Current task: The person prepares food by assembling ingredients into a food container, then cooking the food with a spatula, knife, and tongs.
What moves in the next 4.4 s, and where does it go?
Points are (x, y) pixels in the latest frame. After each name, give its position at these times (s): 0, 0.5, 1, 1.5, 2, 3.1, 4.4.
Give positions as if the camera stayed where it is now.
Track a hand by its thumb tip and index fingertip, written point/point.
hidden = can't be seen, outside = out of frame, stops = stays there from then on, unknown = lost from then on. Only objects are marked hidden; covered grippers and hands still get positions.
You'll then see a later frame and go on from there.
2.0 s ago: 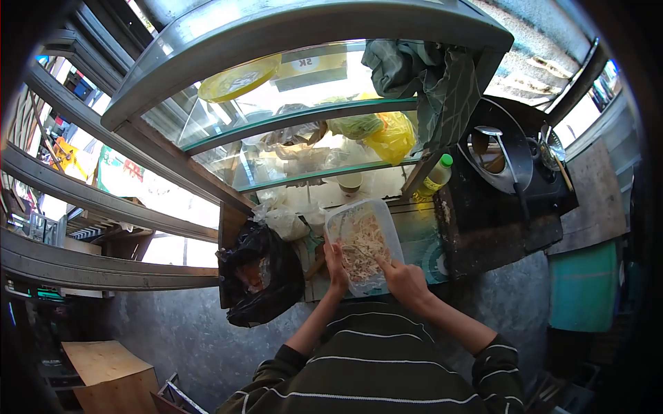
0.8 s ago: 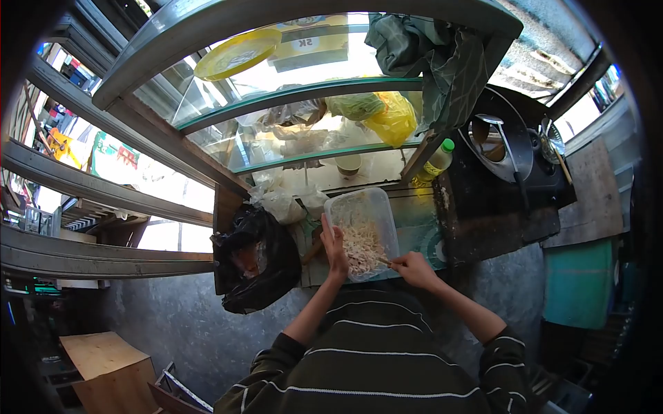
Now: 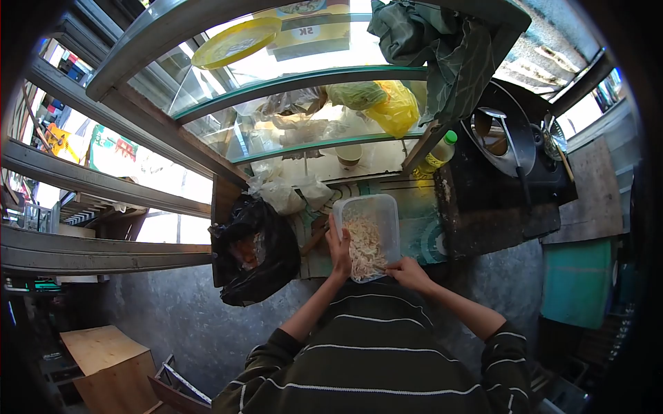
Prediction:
clear plastic container of shredded food mixture: (367, 237) (367, 233) (362, 230) (358, 224) (359, 219) (362, 224) (367, 232)
metal mixing spoon: (380, 267) (381, 241) (383, 248) (377, 229) (383, 221) (388, 239) (377, 259)
left hand: (341, 228)/(328, 214) (336, 229)/(338, 216) (335, 220)/(323, 209) (327, 221)/(334, 211) (325, 215)/(325, 202) (328, 222)/(339, 211) (333, 219)/(339, 210)
right hand: (390, 269)/(388, 267) (401, 255)/(393, 242) (403, 260)/(400, 253) (394, 241)/(392, 236) (407, 236)/(399, 227) (397, 247)/(393, 242) (387, 261)/(385, 260)

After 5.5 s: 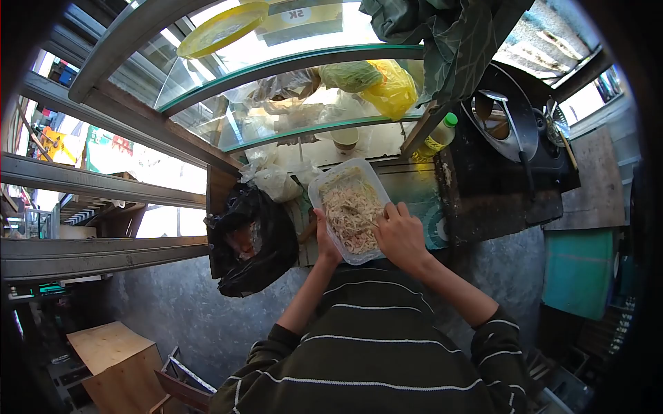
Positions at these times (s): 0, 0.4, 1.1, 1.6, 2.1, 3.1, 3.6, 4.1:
clear plastic container of shredded food mixture: (350, 210) (345, 229) (326, 237) (318, 242) (318, 234) (328, 225) (327, 232) (331, 231)
metal mixing spoon: (373, 221) (382, 256) (358, 254) (350, 252) (351, 250) (354, 248) (355, 231) (351, 256)
left hand: (314, 209)/(339, 193) (304, 222)/(328, 211) (285, 240)/(311, 225) (279, 249)/(302, 232) (295, 247)/(293, 236) (317, 243)/(294, 235) (313, 245)/(288, 236) (313, 241)/(293, 232)
right hand: (378, 228)/(380, 222) (321, 220)/(323, 217) (304, 234)/(304, 231) (289, 234)/(290, 229) (293, 223)/(296, 216) (369, 249)/(369, 251) (374, 243)/(370, 233) (366, 254)/(364, 253)

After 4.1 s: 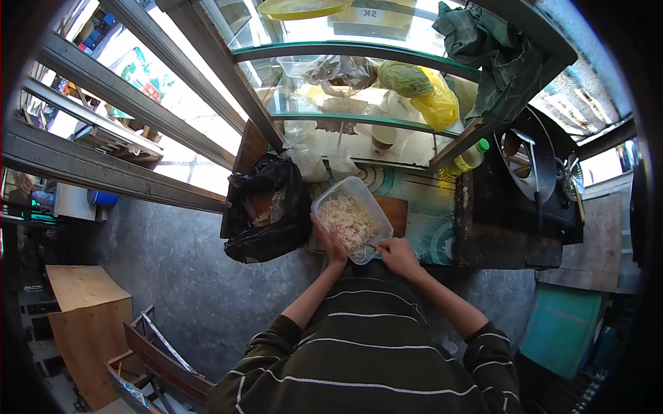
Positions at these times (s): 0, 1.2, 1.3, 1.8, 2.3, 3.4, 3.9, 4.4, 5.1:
clear plastic container of shredded food mixture: (351, 219) (354, 220) (355, 214) (364, 213) (362, 213) (359, 210) (362, 213) (360, 209) (352, 207)
metal mixing spoon: (367, 246) (373, 203) (377, 210) (376, 250) (382, 205) (377, 211) (381, 196) (381, 245) (379, 220)
left hand: (332, 224)/(314, 212) (326, 218)/(331, 205) (326, 214)/(328, 201) (340, 208)/(326, 196) (331, 211)/(323, 198) (327, 212)/(324, 197) (344, 216)/(323, 194) (329, 209)/(323, 194) (329, 208)/(311, 191)
right hand: (381, 248)/(379, 247) (397, 224)/(390, 208) (398, 227)/(396, 216) (386, 252)/(385, 249) (402, 231)/(397, 217) (400, 228)/(397, 218) (406, 221)/(400, 207) (390, 247)/(388, 245) (402, 232)/(398, 220)

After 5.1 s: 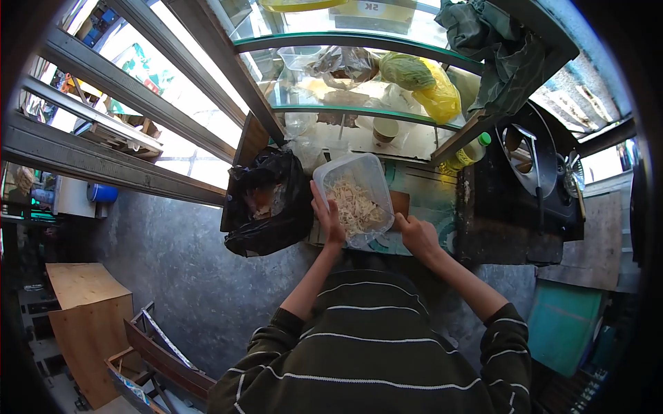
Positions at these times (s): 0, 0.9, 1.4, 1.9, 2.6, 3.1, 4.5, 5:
clear plastic container of shredded food mixture: (354, 199) (358, 201) (341, 198) (327, 219) stops
metal mixing spoon: (381, 213) (374, 186) (375, 219) (375, 233) (378, 231) (377, 232) (375, 227) (375, 227)
left hand: (331, 200)/(313, 183) (337, 201)/(317, 183) (306, 203)/(312, 191) (292, 227)/(312, 215) (297, 226)/(310, 218) (298, 229)/(309, 220) (296, 226)/(305, 215) (295, 226)/(304, 215)
right hand: (405, 225)/(400, 213) (402, 206)/(395, 193) (385, 222)/(387, 222) (344, 123)/(351, 122) (349, 130)/(349, 136) (353, 130)/(351, 136) (360, 128)/(356, 135) (358, 128)/(355, 135)

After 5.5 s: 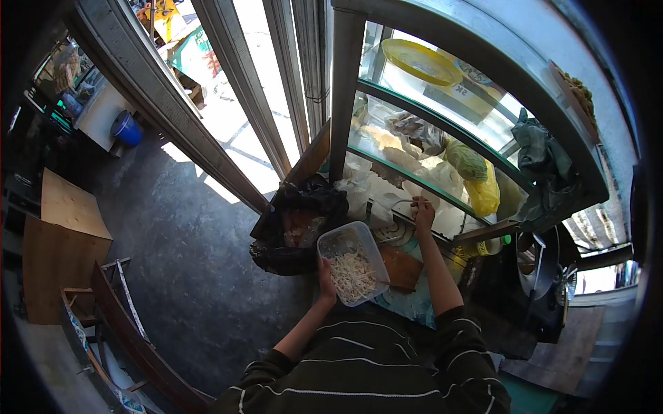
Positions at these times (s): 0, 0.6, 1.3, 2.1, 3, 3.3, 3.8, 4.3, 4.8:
clear plastic container of shredded food mixture: (353, 263) (355, 253) hidden hidden (382, 247) stops
metal mixing spoon: (391, 285) (391, 272) hidden hidden (407, 261) stops
metal scooping spoon: (401, 202) (399, 242) (382, 187) (378, 199) (385, 199) (387, 199) (388, 199) (390, 199) (392, 195)
right hand: (422, 195)/(414, 197) (419, 242)/(412, 243) (394, 180)/(391, 181) (392, 189)/(384, 193) (402, 192)/(393, 196) (406, 192)/(397, 195) (408, 191)/(399, 195) (411, 192)/(403, 195) (414, 190)/(406, 193)

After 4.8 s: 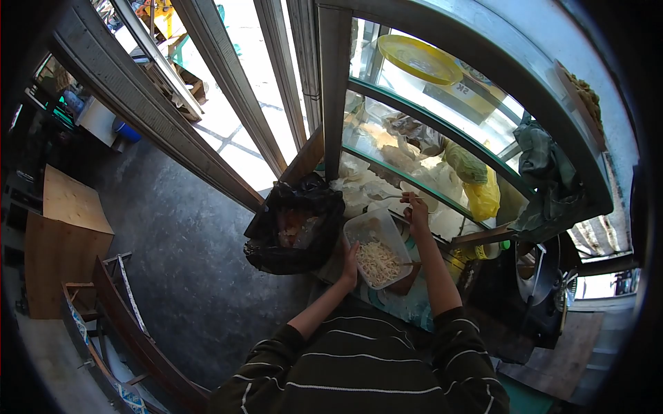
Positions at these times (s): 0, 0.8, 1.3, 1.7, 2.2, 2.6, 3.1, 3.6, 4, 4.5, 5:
clear plastic container of shredded food mixture: (378, 247) (379, 250) (374, 253) (367, 261) (361, 259) (364, 260) (367, 260) (372, 260) (376, 262) (376, 263) (383, 263)
metal mixing spoon: (404, 264) (403, 266) (400, 271) (392, 279) (385, 277) (386, 286) (393, 268) (392, 262) (388, 278) (389, 290) (398, 286)
metal scooping spoon: (388, 196) (406, 251) (401, 259) (389, 198) (380, 194) stops
left hand: (355, 243)/(352, 235) (356, 245)/(351, 235) (350, 247)/(349, 237) (343, 253)/(341, 241) (340, 254)/(336, 239) unknown
right hand: (412, 191)/(403, 194) (430, 256)/(421, 257) (416, 267)/(412, 264) (405, 190)/(402, 192) (394, 266)/(407, 260) (395, 294)/(397, 294) (400, 290)/(402, 291) (405, 286)/(404, 281) (400, 289)/(399, 281) (400, 297)/(398, 297) (407, 298)/(407, 295)

